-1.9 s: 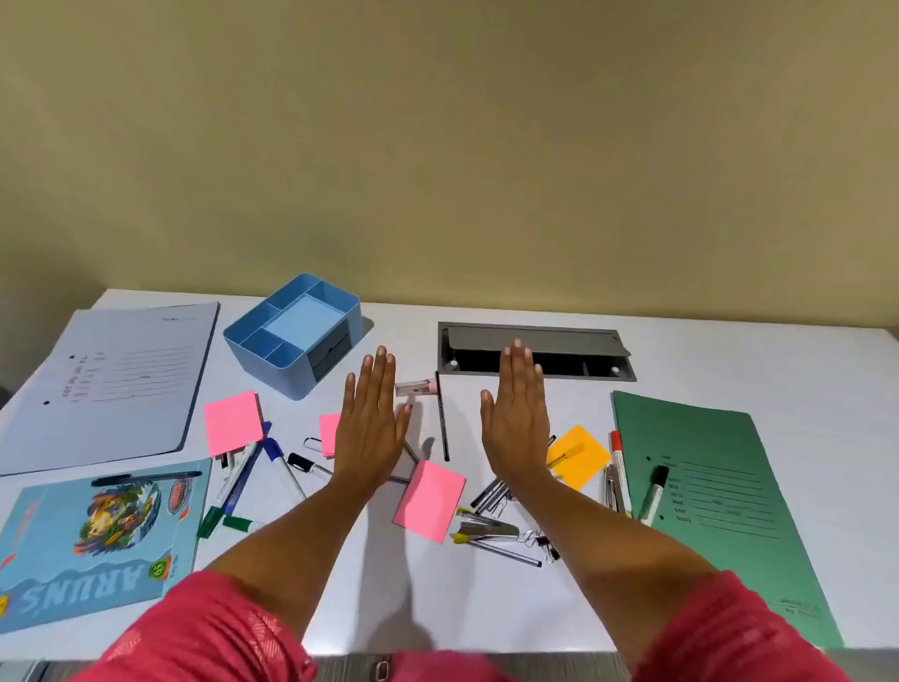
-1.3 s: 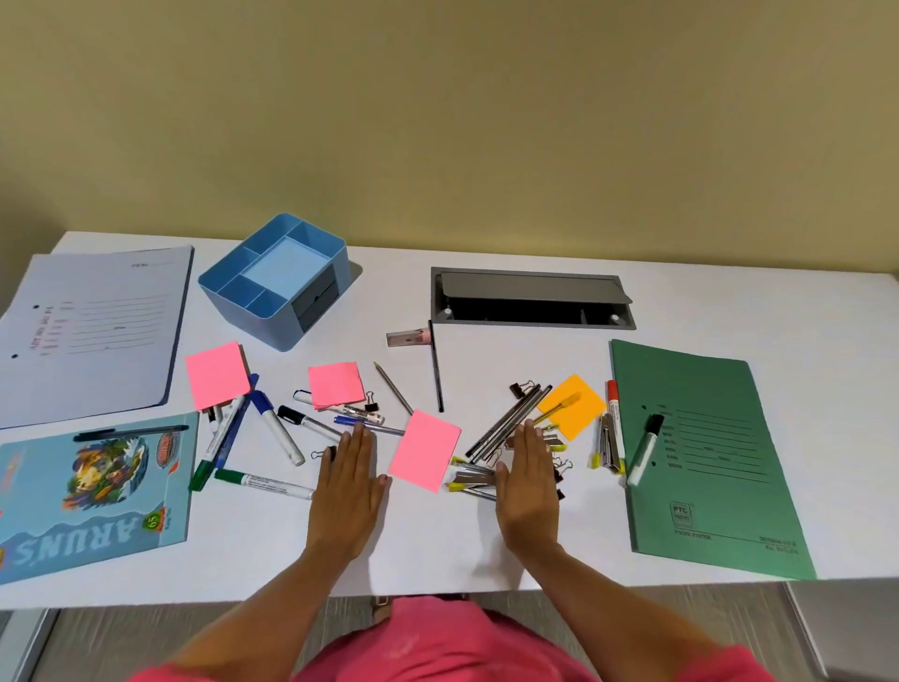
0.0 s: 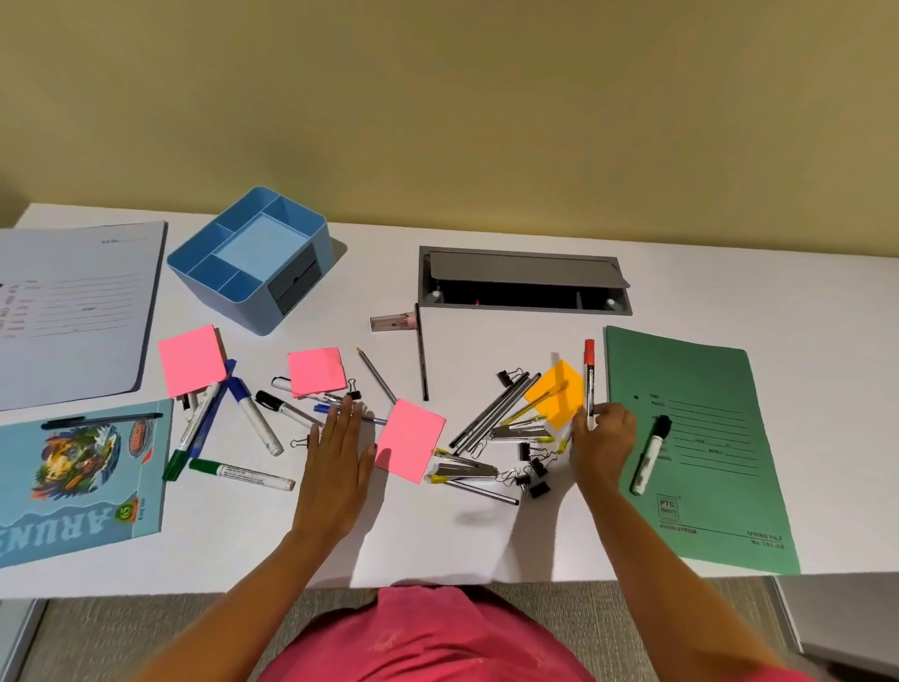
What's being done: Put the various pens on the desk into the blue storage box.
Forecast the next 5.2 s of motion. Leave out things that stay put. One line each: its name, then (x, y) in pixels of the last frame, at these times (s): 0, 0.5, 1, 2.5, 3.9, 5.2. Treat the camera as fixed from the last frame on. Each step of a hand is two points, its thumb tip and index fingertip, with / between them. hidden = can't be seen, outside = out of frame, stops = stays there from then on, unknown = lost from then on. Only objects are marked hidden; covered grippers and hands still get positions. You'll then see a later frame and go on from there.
red-capped marker: (590, 377) (399, 353) (219, 254) hidden (226, 288) (226, 288)
black-capped white marker: (650, 454) (650, 454) (650, 454) (644, 449) (230, 248) (183, 263)
green-capped marker: (191, 433) (191, 433) (191, 433) (191, 433) (191, 433) (201, 418)
pink sticky note pad: (192, 360) (192, 360) (192, 360) (192, 360) (199, 355) (160, 347)
left hand: (371, 442)/(356, 403) (413, 374)/(402, 344) (243, 269)/(232, 250) (242, 278)/(219, 233) (158, 314)/(174, 308) (204, 430)/(193, 415)
right hand: (581, 413)/(595, 416) (420, 392)/(425, 381) (356, 376)/(355, 362) (601, 462)/(628, 433) (239, 259)/(255, 254) (295, 421)/(294, 412)

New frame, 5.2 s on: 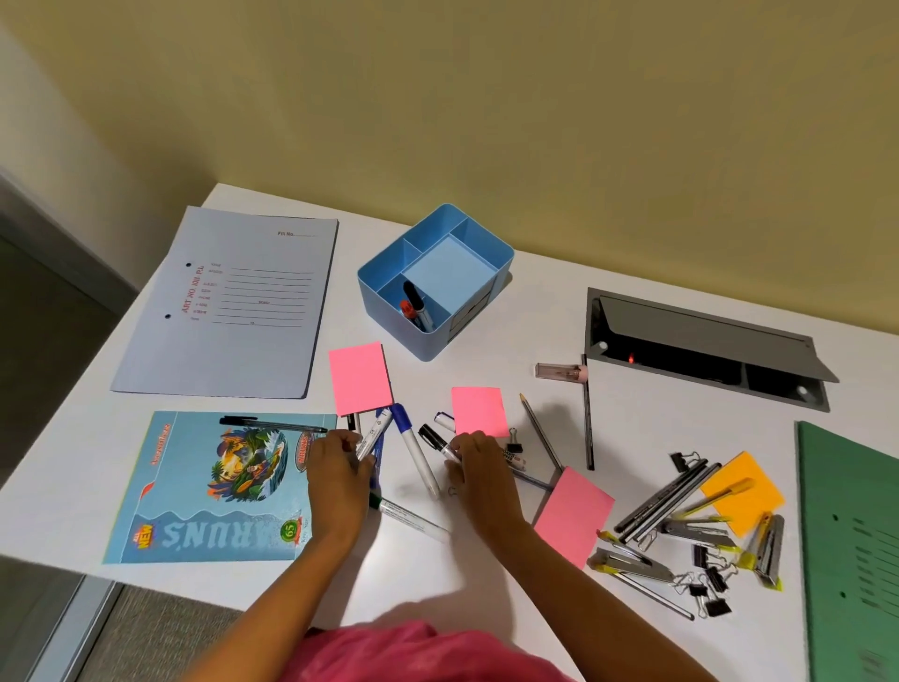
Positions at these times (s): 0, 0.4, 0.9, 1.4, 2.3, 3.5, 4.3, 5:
black-capped white marker: (442, 447) (464, 396) (454, 290) (429, 297) (416, 309) stops
green-capped marker: (367, 444) (369, 442) (364, 424) (360, 400) (393, 396) (430, 308) (440, 307) (440, 307)
blue-capped white marker: (416, 450) (416, 450) (416, 450) (416, 450) (416, 450) (416, 450) (410, 440) (429, 425)
left hand: (368, 457)/(361, 441) (369, 461)/(361, 442) (365, 445)/(358, 428) (362, 417)/(359, 398) (380, 394)/(340, 372) (390, 447)/(375, 446) (387, 450)/(379, 452) (355, 441)/(356, 442)
right hand: (455, 466)/(455, 456) (469, 409)/(471, 397) (448, 291)/(462, 278) (426, 308)/(438, 291) (426, 398)/(424, 390) (446, 305)/(428, 291) (421, 454)/(431, 444) (441, 462)/(448, 445)

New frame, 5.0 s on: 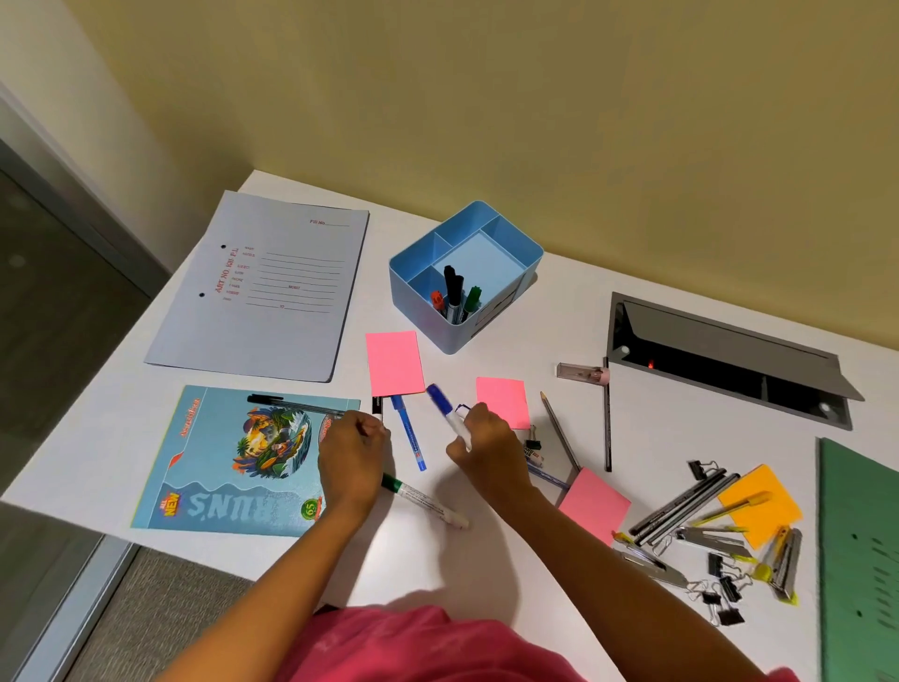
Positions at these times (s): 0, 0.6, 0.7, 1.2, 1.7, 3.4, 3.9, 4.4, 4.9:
blue-capped white marker: (451, 416) (476, 286) (468, 291) (457, 302) stops
green-capped marker: (424, 502) (431, 479) (431, 479) (431, 479) (429, 476) (451, 307) (447, 297) stops
blue-capped marker with dark label: (377, 405) (377, 405) (377, 405) (377, 405) (377, 405) (369, 396) (373, 378) (442, 358) (491, 318)
pink sticky note pad: (395, 363) (395, 363) (395, 363) (395, 363) (395, 363) (395, 363) (404, 358) (428, 354) (428, 354)
left hand: (377, 426)/(379, 427) (382, 455)/(371, 445) (383, 454)/(372, 444) (384, 449)/(376, 436) (398, 456)/(391, 437) (373, 417)/(361, 411) (363, 412)/(368, 417) (396, 396)/(404, 393) (423, 351)/(426, 342)
right hand: (460, 453)/(468, 437) (472, 287)/(483, 285) (466, 290)/(481, 283) (474, 323)/(463, 289) (448, 412)/(450, 405) (454, 349)/(458, 292) (480, 352)/(476, 322) (463, 321)/(489, 297) (510, 294)/(514, 283)

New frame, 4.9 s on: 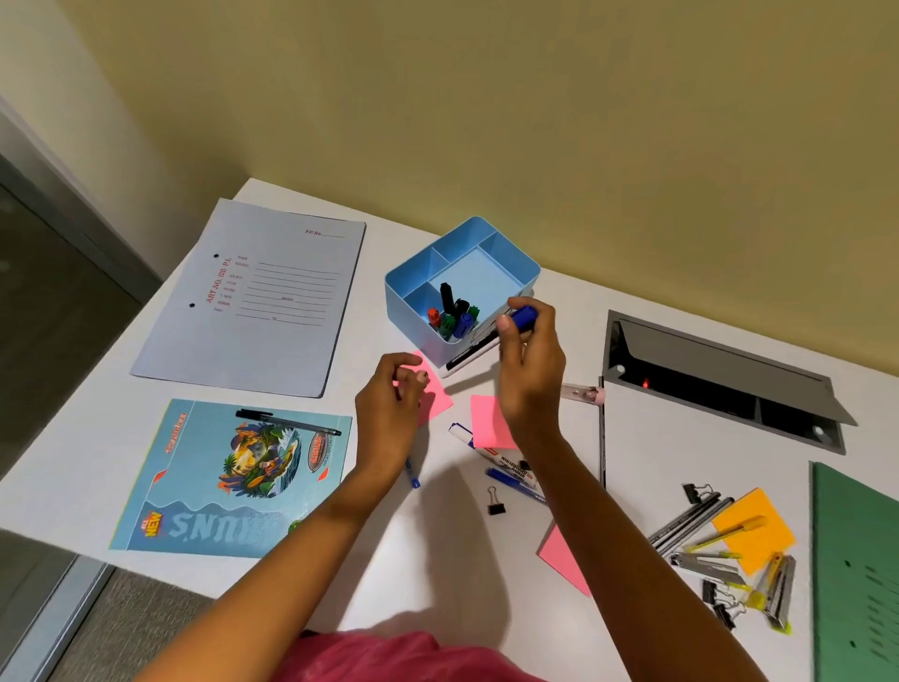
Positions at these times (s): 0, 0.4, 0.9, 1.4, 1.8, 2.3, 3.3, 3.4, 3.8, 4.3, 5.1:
blue-capped marker with dark label: (487, 339) (539, 314) (538, 310) (505, 295) (471, 302) (465, 316) stops
white pen with blue band and clear cap: hidden hidden hidden hidden hidden hidden (486, 452) (487, 452) (452, 424) (484, 337) (488, 280)
left hand: (417, 371)/(420, 362) (463, 331)/(450, 301) (472, 328)/(462, 301) (461, 328)/(461, 304) (451, 328)/(432, 287) (444, 331)/(427, 302) (401, 451)/(398, 426) (400, 453)/(398, 427) (460, 441)/(459, 437) (463, 364)/(469, 351) (427, 297)/(448, 285)
right hand: (507, 317)/(511, 305) (564, 302)/(570, 289) (564, 299)/(570, 285) (525, 280)/(524, 269) (472, 302)/(465, 282) (472, 314)/(474, 288) (515, 477)/(524, 472) (517, 475)/(524, 473) (466, 463)/(478, 453) (495, 323)/(498, 307) (508, 262)/(505, 249)

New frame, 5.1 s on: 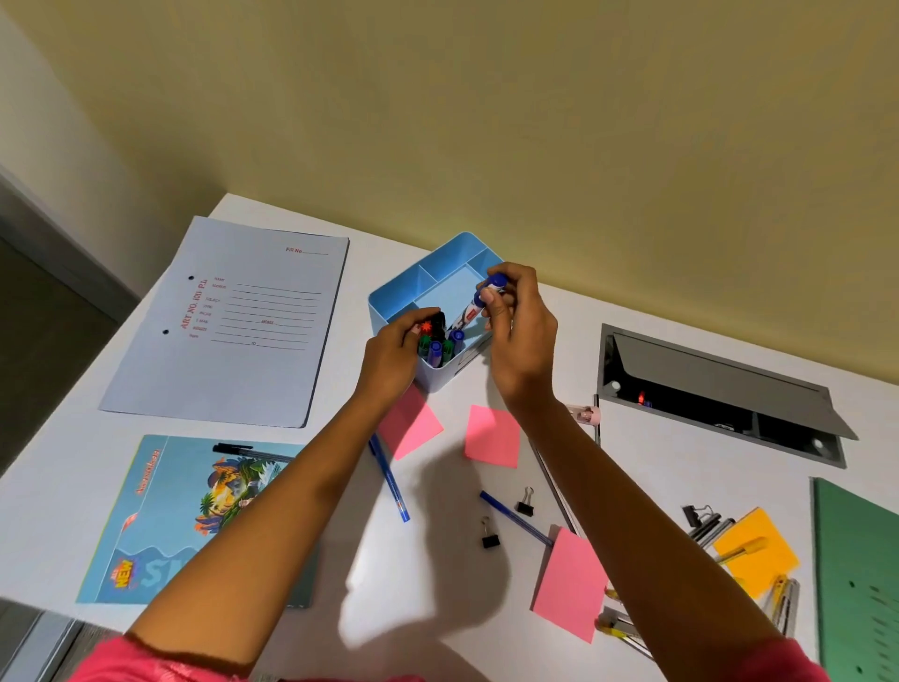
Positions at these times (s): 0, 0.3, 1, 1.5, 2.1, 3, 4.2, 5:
white pen with blue band and clear cap: (475, 305) (459, 305) (451, 330) (452, 326) (457, 336) (464, 353) stops
blue ballpoint pen: (389, 477) (389, 477) (389, 477) (389, 477) (389, 477) (384, 482) (456, 340) (424, 318)
left hand: (412, 321)/(434, 307) (407, 319)/(430, 306) (422, 331)/(438, 308) (445, 353)/(443, 310) (428, 342)/(432, 315) (399, 478)/(376, 491) (389, 382)/(397, 373) (407, 322)/(425, 303)
right hand: (496, 287)/(492, 273) (470, 291)/(462, 283) (469, 333)/(461, 316) (460, 349)/(455, 310) (423, 362)/(435, 306) (515, 525)/(513, 506) (467, 307)/(466, 303) (465, 288)/(453, 275)

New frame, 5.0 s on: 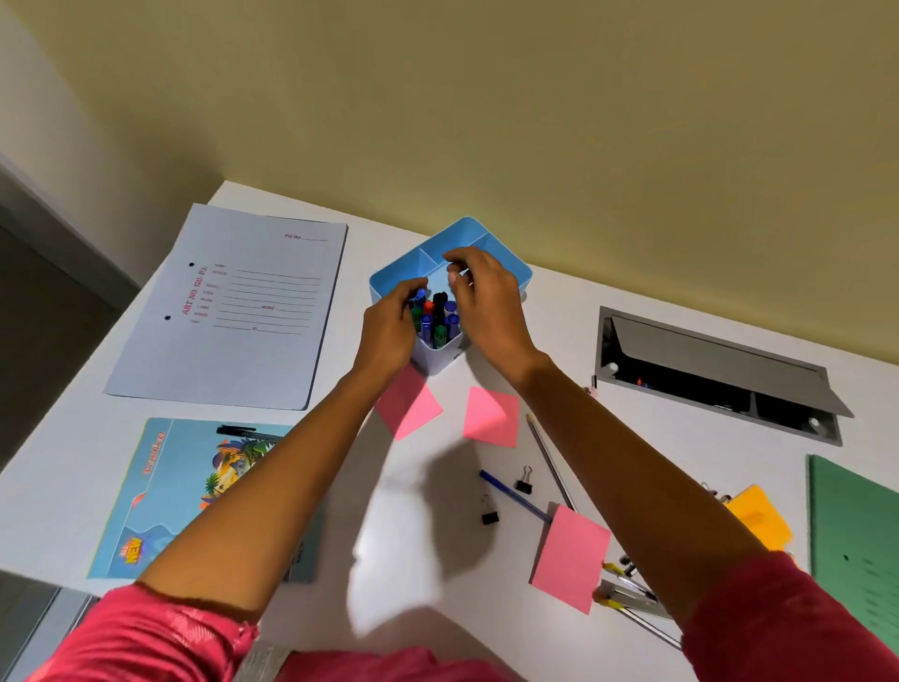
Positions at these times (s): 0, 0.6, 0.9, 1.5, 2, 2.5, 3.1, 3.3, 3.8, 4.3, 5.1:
blue ballpoint pen: (421, 297) (411, 310) (431, 358) stops
blue-capped clear ballpoint pen: (514, 496) (514, 496) (514, 497) (548, 438) (535, 374) (441, 322) (434, 362) stops
black ballpoint pen: (253, 435) (253, 435) (253, 435) (253, 435) (253, 435) (253, 435) (253, 435) (253, 435) (272, 438) (393, 418) (444, 319)
blue storage box: (448, 293) (449, 293) (450, 294) (449, 295) (435, 313) (433, 316) stops
left hand: (405, 304)/(423, 284) (399, 314)/(414, 286) (404, 317)/(407, 289) (397, 352)/(396, 298) (415, 406)/(413, 346) (403, 366)/(391, 326) (395, 363)/(389, 328) (323, 379)/(284, 377) (291, 432)/(250, 447) (387, 446)/(387, 447) (420, 359)/(408, 335)
right hand: (462, 268)/(450, 255) (535, 453)/(532, 449) (524, 505)/(527, 494) (543, 441)/(536, 440) (539, 374)/(541, 367) (435, 320)/(447, 307) (452, 330)/(448, 320) (480, 348)/(477, 337) (486, 440)/(472, 437) (468, 443)/(470, 433) (455, 292)/(456, 289)

